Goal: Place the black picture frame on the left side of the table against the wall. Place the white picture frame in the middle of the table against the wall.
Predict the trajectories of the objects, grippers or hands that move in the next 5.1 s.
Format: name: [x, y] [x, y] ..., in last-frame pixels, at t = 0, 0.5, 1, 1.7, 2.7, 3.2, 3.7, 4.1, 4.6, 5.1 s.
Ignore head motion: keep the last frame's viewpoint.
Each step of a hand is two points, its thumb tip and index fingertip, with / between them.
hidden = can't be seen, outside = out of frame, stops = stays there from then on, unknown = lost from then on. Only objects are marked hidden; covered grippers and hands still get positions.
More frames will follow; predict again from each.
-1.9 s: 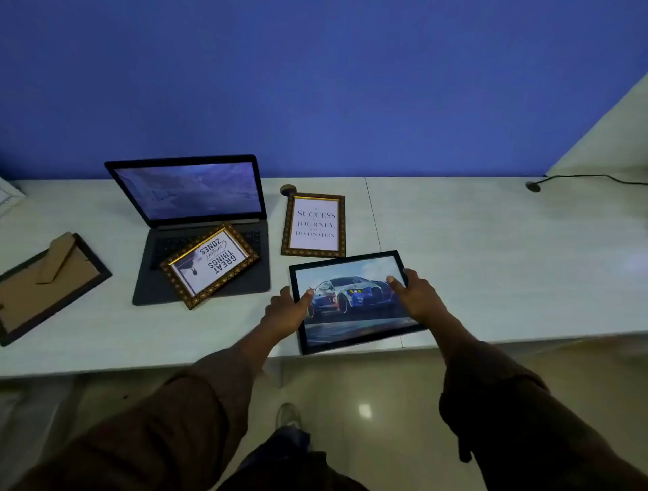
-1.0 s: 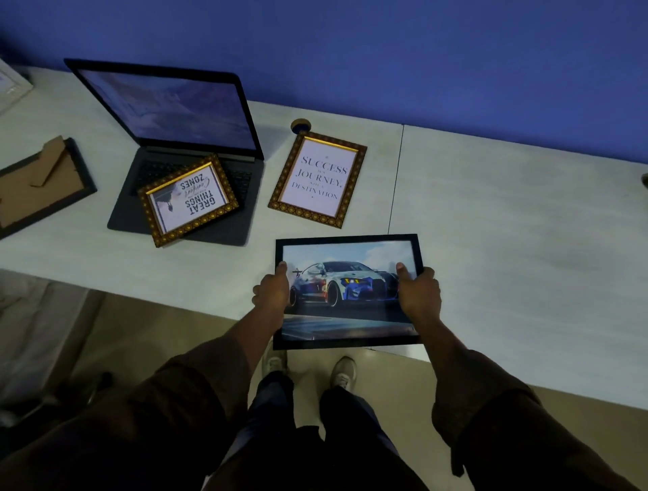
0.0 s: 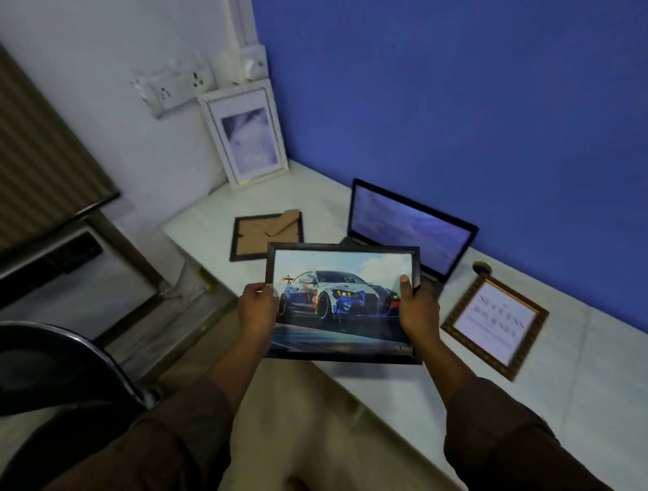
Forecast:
black frame with car picture: [342, 303] [267, 186] [274, 108] [337, 159] [347, 170] [341, 156] stops
white patterned "Small Steps" frame: [247, 136] [247, 136] [247, 136] [247, 136] [247, 136] [247, 136] [249, 139] [253, 141] [273, 120] [300, 137]
left hand: [269, 287]/[270, 287] [192, 171]/[191, 168] [212, 91]/[213, 83] [298, 136]/[303, 134] [313, 146]/[315, 142] [283, 141]/[278, 139] [224, 153]/[217, 153] [223, 150]/[225, 146] [230, 107]/[230, 111] [260, 99]/[257, 107]
right hand: [405, 275]/[412, 284] [314, 153]/[326, 164] [312, 84]/[328, 90] [351, 139]/[368, 156] [361, 160]/[386, 168] [328, 137]/[354, 124] [266, 128]/[281, 119] [273, 125]/[275, 120] [292, 111]/[301, 105] [334, 89]/[341, 102]

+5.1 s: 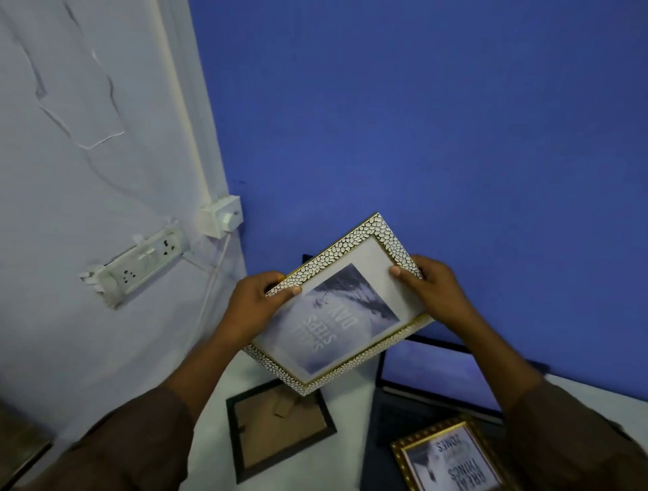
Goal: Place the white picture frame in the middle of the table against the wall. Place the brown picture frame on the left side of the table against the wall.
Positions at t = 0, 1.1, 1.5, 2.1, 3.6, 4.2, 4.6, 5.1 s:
white patterned "Small Steps" frame: [334, 307] outside outside outside [588, 340] stops
brown-gold "Success is a Journey" frame: [576, 470] [576, 470] [576, 470] [576, 470] [576, 470] [576, 470] [576, 469] outside
left hand: [298, 286]/[291, 293] [612, 413]/[608, 392] outside outside [582, 337]/[545, 318] [588, 401]/[540, 391] [578, 450]/[546, 446] outside/[583, 484]
right hand: [393, 265]/[397, 275] outside outside outside outside outside [633, 464]/[634, 468] outside

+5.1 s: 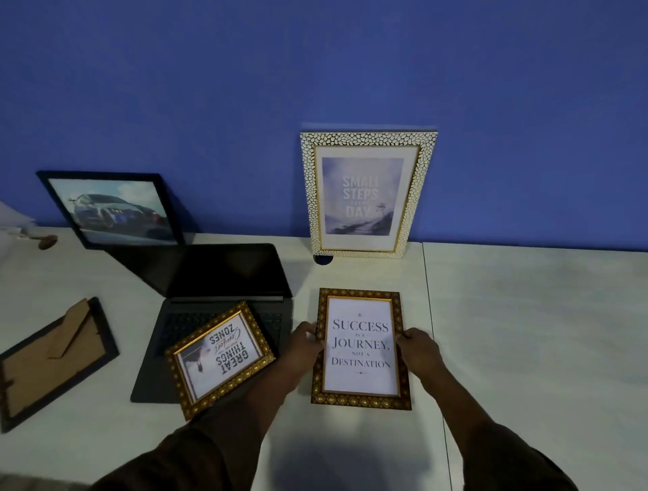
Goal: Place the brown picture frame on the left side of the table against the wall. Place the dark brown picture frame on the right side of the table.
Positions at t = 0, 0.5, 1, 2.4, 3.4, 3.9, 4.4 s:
brown-gold "Success is a Journey" frame: [360, 346] [276, 381] [55, 409] outside outside stops
dark brown "Stay Focused" frame: [53, 361] [53, 361] [53, 361] [53, 361] [53, 361] [51, 366] outside
left hand: [321, 344]/[321, 336] [206, 412]/[202, 406] outside outside outside outside/[6, 392] outside
right hand: [400, 334]/[398, 347] [303, 399]/[306, 408] [48, 414]/[47, 426] outside [41, 298]/[68, 280] [78, 329]/[109, 319] [16, 320]/[41, 312]

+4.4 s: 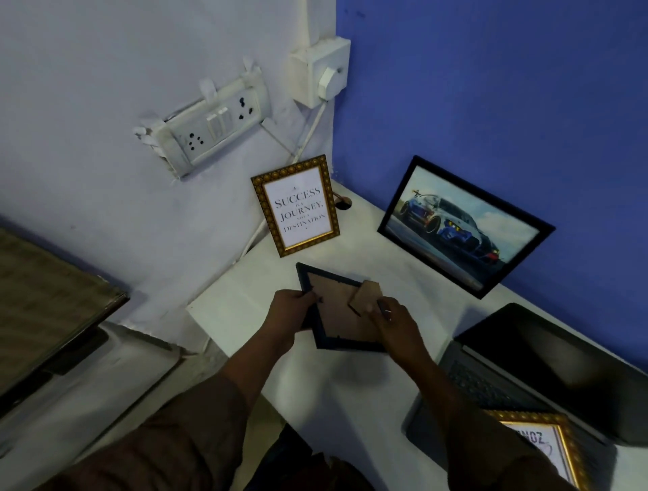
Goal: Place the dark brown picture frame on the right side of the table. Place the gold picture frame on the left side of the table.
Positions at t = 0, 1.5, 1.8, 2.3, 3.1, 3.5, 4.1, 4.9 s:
dark brown "Stay Focused" frame: [346, 311] outside outside outside outside outside stops
left hand: [318, 297]/[320, 305] outside outside outside outside outside outside outside
right hand: [372, 305]/[376, 300] outside outside outside outside outside outside outside

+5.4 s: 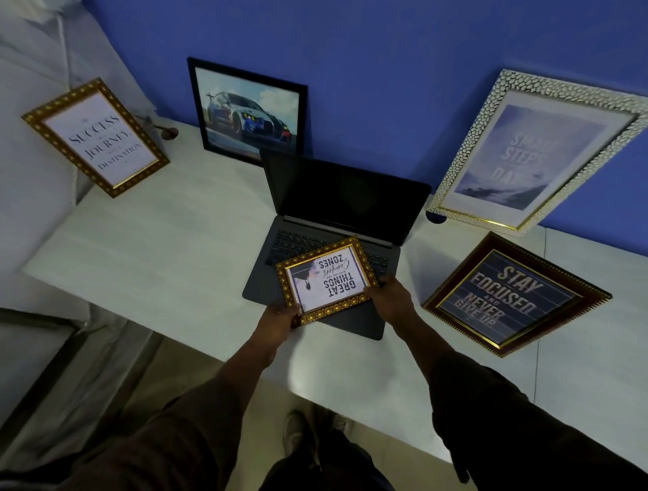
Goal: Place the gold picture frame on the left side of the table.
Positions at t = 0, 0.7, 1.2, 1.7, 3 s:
gold "Great Things" frame: [327, 279] [260, 298] [143, 273] [132, 219] [201, 206]
left hand: [298, 304]/[299, 306] [204, 264]/[175, 236] [25, 258]/[48, 276] outside/[49, 219] [133, 161]/[169, 185]
right hand: [364, 286]/[371, 282] [257, 256]/[253, 254] [96, 223]/[112, 211] [127, 176]/[130, 186] [182, 189]/[209, 183]

